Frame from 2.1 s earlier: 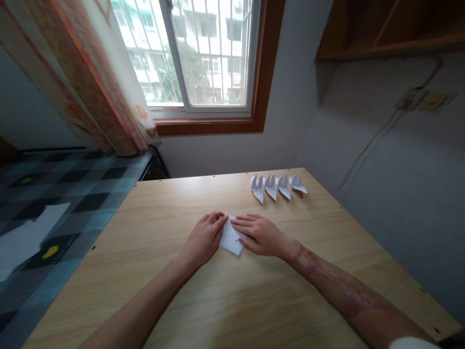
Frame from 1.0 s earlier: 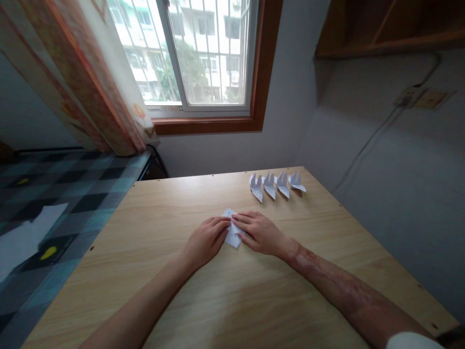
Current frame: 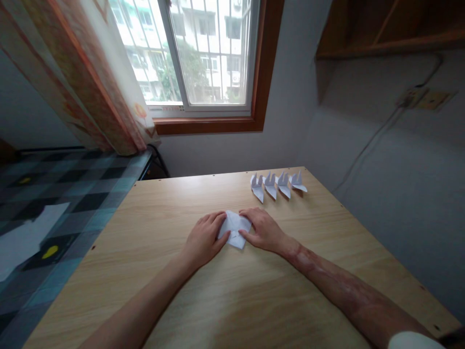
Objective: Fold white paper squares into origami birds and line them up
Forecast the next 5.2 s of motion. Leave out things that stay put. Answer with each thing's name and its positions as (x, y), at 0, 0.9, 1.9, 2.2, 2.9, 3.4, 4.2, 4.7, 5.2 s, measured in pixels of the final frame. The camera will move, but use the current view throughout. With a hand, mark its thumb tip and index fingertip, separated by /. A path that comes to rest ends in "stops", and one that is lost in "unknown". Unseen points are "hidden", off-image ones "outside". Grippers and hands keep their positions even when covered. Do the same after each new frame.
left hand: (228, 232)/(230, 218) (227, 229)/(229, 216) (229, 223)/(231, 222) (234, 227)/(234, 225) (230, 229)/(236, 225) (229, 230)/(234, 220) (228, 229)/(223, 217) (229, 231)/(231, 221) (232, 233)/(240, 217)
right hand: (241, 232)/(239, 218) (239, 236)/(237, 212) (242, 226)/(245, 209) (240, 227)/(241, 227) (240, 232)/(229, 221) (232, 245)/(228, 216) (239, 264)/(234, 225) stops

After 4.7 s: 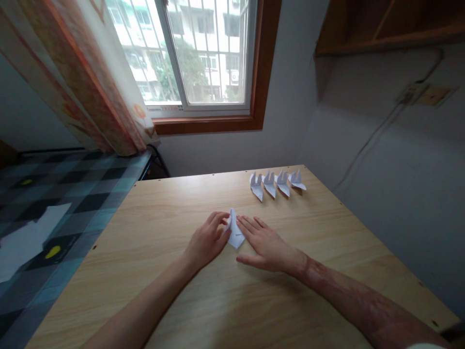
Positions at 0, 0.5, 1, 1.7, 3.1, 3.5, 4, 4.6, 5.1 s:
left hand: (229, 230)/(230, 220) (231, 232)/(239, 216) (231, 239)/(241, 222) (229, 233)/(233, 225) (232, 240)/(232, 237) (220, 240)/(234, 243) (221, 238)/(232, 242) (219, 237)/(230, 228) (220, 237)/(231, 230)
right hand: (238, 261)/(234, 222) (237, 261)/(234, 222) (238, 260)/(235, 222) (240, 243)/(236, 218) (246, 222)/(240, 210) (242, 223)/(239, 212) (243, 221)/(240, 215) (243, 216)/(242, 217) (241, 219)/(237, 216)

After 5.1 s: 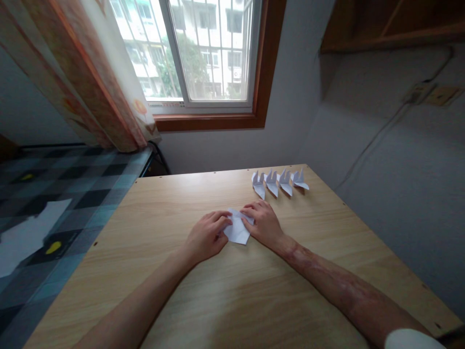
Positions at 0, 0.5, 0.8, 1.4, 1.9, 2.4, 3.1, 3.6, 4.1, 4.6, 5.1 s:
folded white paper: (238, 227) (238, 227) (238, 227) (239, 226) (237, 224) (233, 222) (231, 221) (231, 223) stops
left hand: (221, 235)/(232, 228) (221, 235)/(232, 228) (221, 235)/(232, 228) (225, 229)/(232, 225) (226, 224)/(230, 225) (229, 231)/(227, 230) (231, 232)/(229, 230) (227, 227)/(226, 230) (223, 218)/(219, 217) (218, 217)/(215, 220) (222, 220)/(222, 222)
right hand: (243, 218)/(239, 214) (242, 220)/(239, 215) (243, 219)/(240, 216) (244, 213)/(245, 216) (250, 219)/(247, 213) (235, 244)/(227, 231) (233, 245)/(230, 241) (239, 230)/(234, 223) (238, 229)/(230, 214) (237, 232)/(229, 216) (238, 227)/(234, 225)

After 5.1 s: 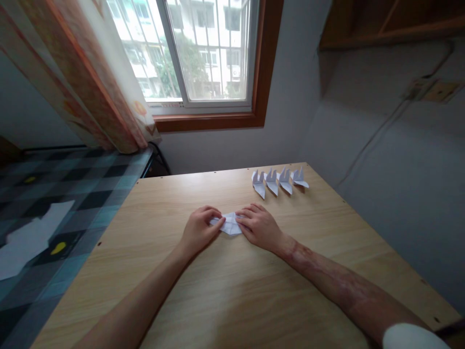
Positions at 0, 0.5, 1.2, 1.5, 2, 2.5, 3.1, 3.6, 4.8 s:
folded white paper: (230, 224) (233, 225) (231, 219) (231, 221) (232, 224) (238, 225) (239, 225) (239, 225) (234, 223)
left hand: (223, 219)/(223, 221) (230, 237)/(235, 226) (221, 218)/(224, 217) (223, 219)/(223, 214) (226, 226)/(230, 224) (228, 230)/(237, 214) (236, 237)/(238, 215) (236, 237)/(237, 215) (226, 223)/(233, 224)
right hand: (239, 226)/(235, 224) (238, 237)/(235, 225) (243, 218)/(237, 211) (243, 218)/(238, 210) (239, 224)/(240, 227) (243, 220)/(240, 213) (245, 216)/(243, 210) (245, 215)/(244, 211) (241, 231)/(229, 224)

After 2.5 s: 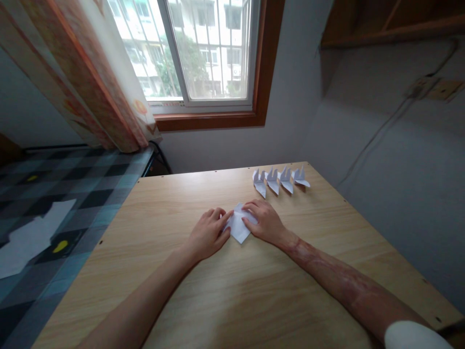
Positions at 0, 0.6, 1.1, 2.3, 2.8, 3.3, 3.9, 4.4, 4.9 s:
folded white paper: (239, 224) (240, 224) (240, 224) (235, 222) (231, 219) (231, 221) (230, 221) stops
left hand: (229, 229)/(238, 213) (237, 236)/(239, 214) (237, 236)/(238, 214) (227, 222)/(234, 223) (231, 229)/(233, 220) (225, 217)/(226, 224) (225, 217)/(220, 218) (220, 216)/(216, 218) (212, 216)/(218, 219)
right hand: (244, 219)/(241, 212) (246, 215)/(244, 209) (246, 214)/(245, 210) (242, 230)/(230, 223) (236, 237)/(229, 222) (241, 227)/(234, 225) (241, 228)/(233, 212) (240, 231)/(230, 216) (237, 235)/(231, 227)

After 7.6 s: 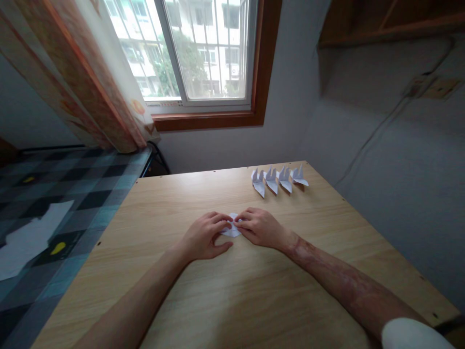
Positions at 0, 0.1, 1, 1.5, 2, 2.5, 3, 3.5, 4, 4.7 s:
left hand: (231, 242)/(235, 232) (231, 242)/(235, 233) (230, 226)/(231, 222) (226, 221)/(228, 214) (231, 238)/(237, 231) (230, 229)/(233, 229) (231, 231)/(233, 232) (232, 232)/(234, 231) (231, 231)/(233, 231) (231, 227)/(234, 228)
right hand: (239, 229)/(233, 230) (239, 233)/(233, 230) (241, 216)/(239, 217) (241, 217)/(243, 218) (238, 236)/(237, 230) (240, 227)/(239, 228) (239, 226)/(231, 221) (236, 233)/(231, 228) (235, 232)/(234, 233) (237, 226)/(238, 228)

